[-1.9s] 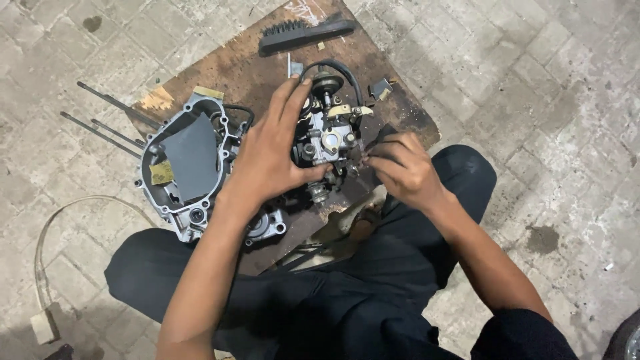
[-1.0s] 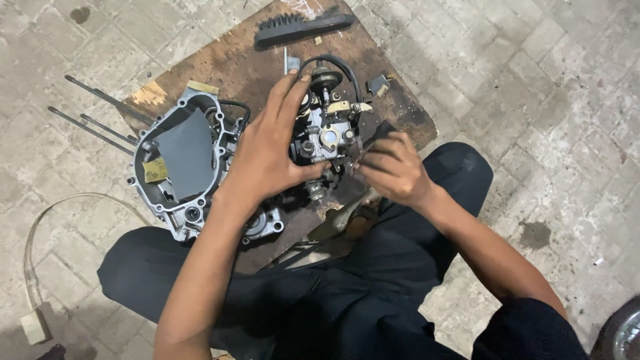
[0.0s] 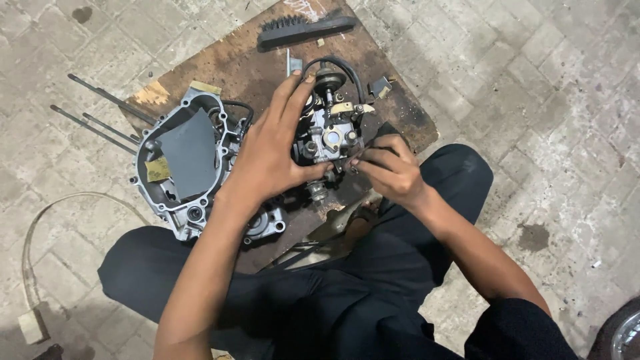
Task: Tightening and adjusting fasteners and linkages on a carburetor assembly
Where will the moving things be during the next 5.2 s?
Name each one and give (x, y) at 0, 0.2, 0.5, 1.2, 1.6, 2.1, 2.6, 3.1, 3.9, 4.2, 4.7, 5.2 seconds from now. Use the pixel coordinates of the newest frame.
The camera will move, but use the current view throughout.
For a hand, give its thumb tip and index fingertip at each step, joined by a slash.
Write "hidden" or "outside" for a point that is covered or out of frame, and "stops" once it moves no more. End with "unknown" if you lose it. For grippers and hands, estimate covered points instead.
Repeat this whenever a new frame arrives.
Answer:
folded reddish-brown sandpaper: (352, 164) (352, 164) (360, 153) (359, 149) (357, 149) (360, 151) (362, 156) (394, 168) (364, 156) stops
right hand: (362, 162)/(355, 159) (361, 163)/(355, 163) (371, 150)/(369, 148) (375, 151)/(364, 145) (374, 147)/(366, 146) (374, 154)/(366, 151) (369, 153)/(366, 159) (392, 178)/(400, 177) (367, 167)/(375, 166) (367, 166)/(375, 162) (365, 164)/(374, 165) (365, 169)/(377, 171)

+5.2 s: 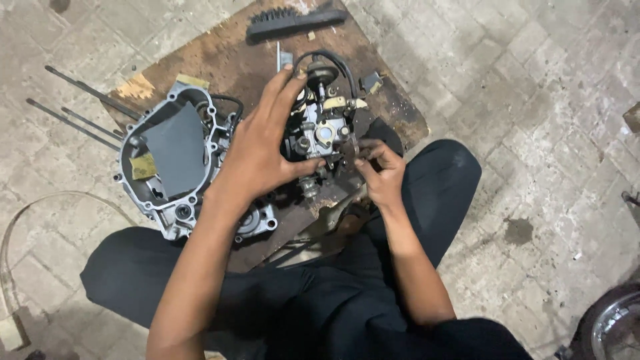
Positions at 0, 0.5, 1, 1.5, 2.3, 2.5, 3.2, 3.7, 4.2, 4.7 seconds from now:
left hand: (316, 170)/(302, 77) (317, 170)/(303, 81) (317, 169)/(305, 79) (319, 168)/(302, 78) (321, 168)/(306, 80) (319, 169)/(304, 78) (321, 171)/(302, 81) (322, 175)/(280, 70) (325, 175)/(280, 61) (323, 171)/(298, 72)
right hand: (357, 163)/(369, 165) (355, 161)/(362, 164) (360, 155)/(361, 154) (357, 157)/(362, 154) (359, 151)/(360, 153) (357, 149)/(359, 149) (358, 142)/(357, 145) (357, 155)/(358, 144) (363, 139)/(361, 143) (360, 152)/(360, 147)

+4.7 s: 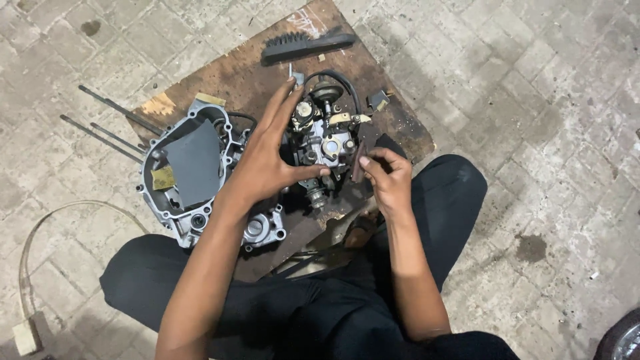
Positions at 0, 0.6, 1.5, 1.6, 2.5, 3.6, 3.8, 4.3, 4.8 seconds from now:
metal carburetor assembly: (323, 141) (324, 146) (326, 140) (326, 140) (324, 143) (315, 148) (314, 148) (330, 182) (334, 182)
folded reddish-brown sandpaper: (359, 163) (358, 165) (357, 167) (356, 167) (353, 166) (348, 173) (349, 172) (351, 208) (359, 209)
left hand: (329, 180)/(305, 88) (344, 167)/(334, 105) (342, 170)/(339, 114) (341, 169)/(337, 114) (339, 151)/(329, 125) (315, 144)/(318, 96) (313, 146)/(314, 122) (322, 193)/(324, 164) (333, 212)/(339, 195)
right hand: (365, 162)/(365, 157) (362, 163)/(363, 165) (363, 169)/(366, 167) (363, 168)/(365, 165) (358, 163)/(365, 169) (350, 174)/(360, 177) (350, 177)/(361, 181) (356, 208)/(366, 212) (360, 212)/(370, 216)

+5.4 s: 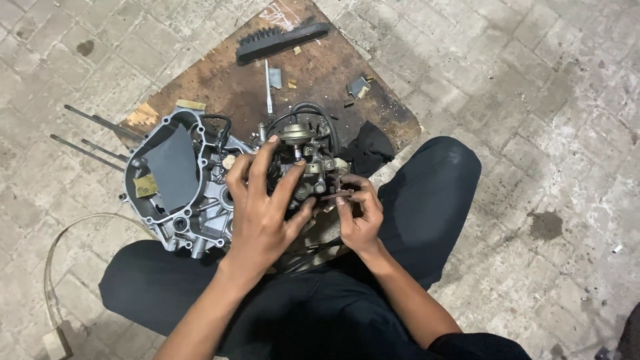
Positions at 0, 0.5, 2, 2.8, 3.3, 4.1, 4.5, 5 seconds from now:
metal carburetor assembly: (298, 170) (296, 164) (297, 164) (281, 146) (296, 123) (286, 114) (289, 111) (288, 119)
folded reddish-brown sandpaper: (337, 196) (336, 197) (337, 173) (334, 158) (335, 129) (336, 133) (338, 133) (329, 138)
left hand: (308, 201)/(303, 165) (306, 193)/(292, 152) (307, 193)/(307, 173) (308, 179)/(260, 108) (297, 159)/(267, 74) (295, 150)/(257, 67) (295, 148)/(261, 68) (290, 156)/(259, 74)
right hand: (337, 199)/(347, 201) (342, 199)/(353, 203) (339, 175)/(343, 176) (339, 153)/(342, 158) (338, 126)/(358, 117) (339, 131)/(335, 125) (346, 133)/(336, 128) (341, 141)/(328, 145)

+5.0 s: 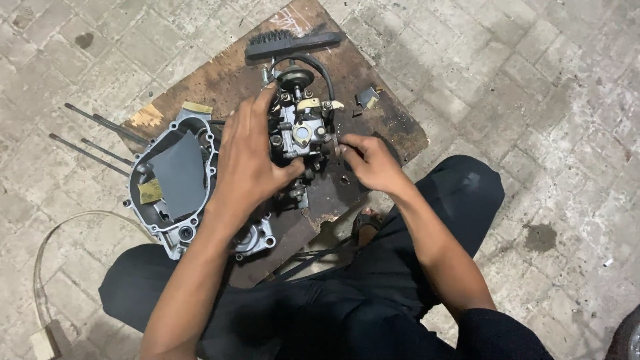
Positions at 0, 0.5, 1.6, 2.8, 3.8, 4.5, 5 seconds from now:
metal carburetor assembly: (298, 128) (300, 129) (300, 131) (303, 131) (301, 129) (344, 141) (366, 140)
black rag: (385, 149) (385, 149) (385, 149) (333, 163) (348, 142) hidden hidden
left hand: (298, 164)/(272, 82) (297, 164)/(274, 85) (300, 163)/(273, 82) (300, 162)/(277, 81) (299, 162)/(271, 83) (357, 184)/(370, 128) (339, 182)/(324, 116)
right hand: (348, 149)/(334, 153) (343, 146)/(335, 153) (356, 143)/(348, 145) (325, 161)/(336, 138) (366, 116)/(370, 127) (394, 118)/(390, 104) (404, 108)/(417, 111)

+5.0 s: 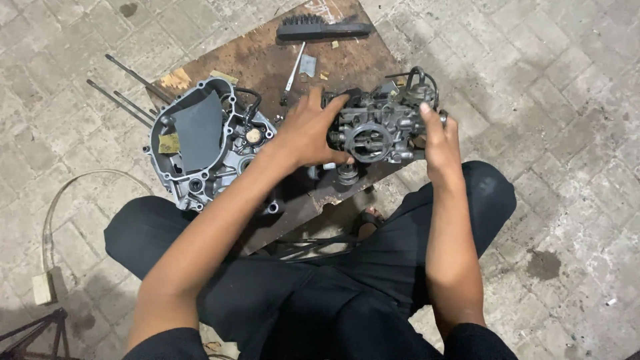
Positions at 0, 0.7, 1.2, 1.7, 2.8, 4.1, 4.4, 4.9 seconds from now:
metal carburetor assembly: (380, 128) (375, 113) (370, 100) (346, 98) (343, 97) (345, 105) stops
left hand: (349, 162)/(344, 97) (365, 146)/(345, 79) (361, 130)/(345, 64) (356, 124)/(308, 91) (353, 165)/(361, 108) (368, 168)/(356, 125) (362, 161)/(359, 125) (363, 158)/(354, 126)
right hand: (420, 101)/(433, 111) (431, 65)/(416, 98) (438, 81)/(411, 106) (380, 78)/(376, 100) (392, 110)/(393, 102) (390, 138)/(396, 136) (375, 153)/(368, 147) (379, 164)/(365, 144)

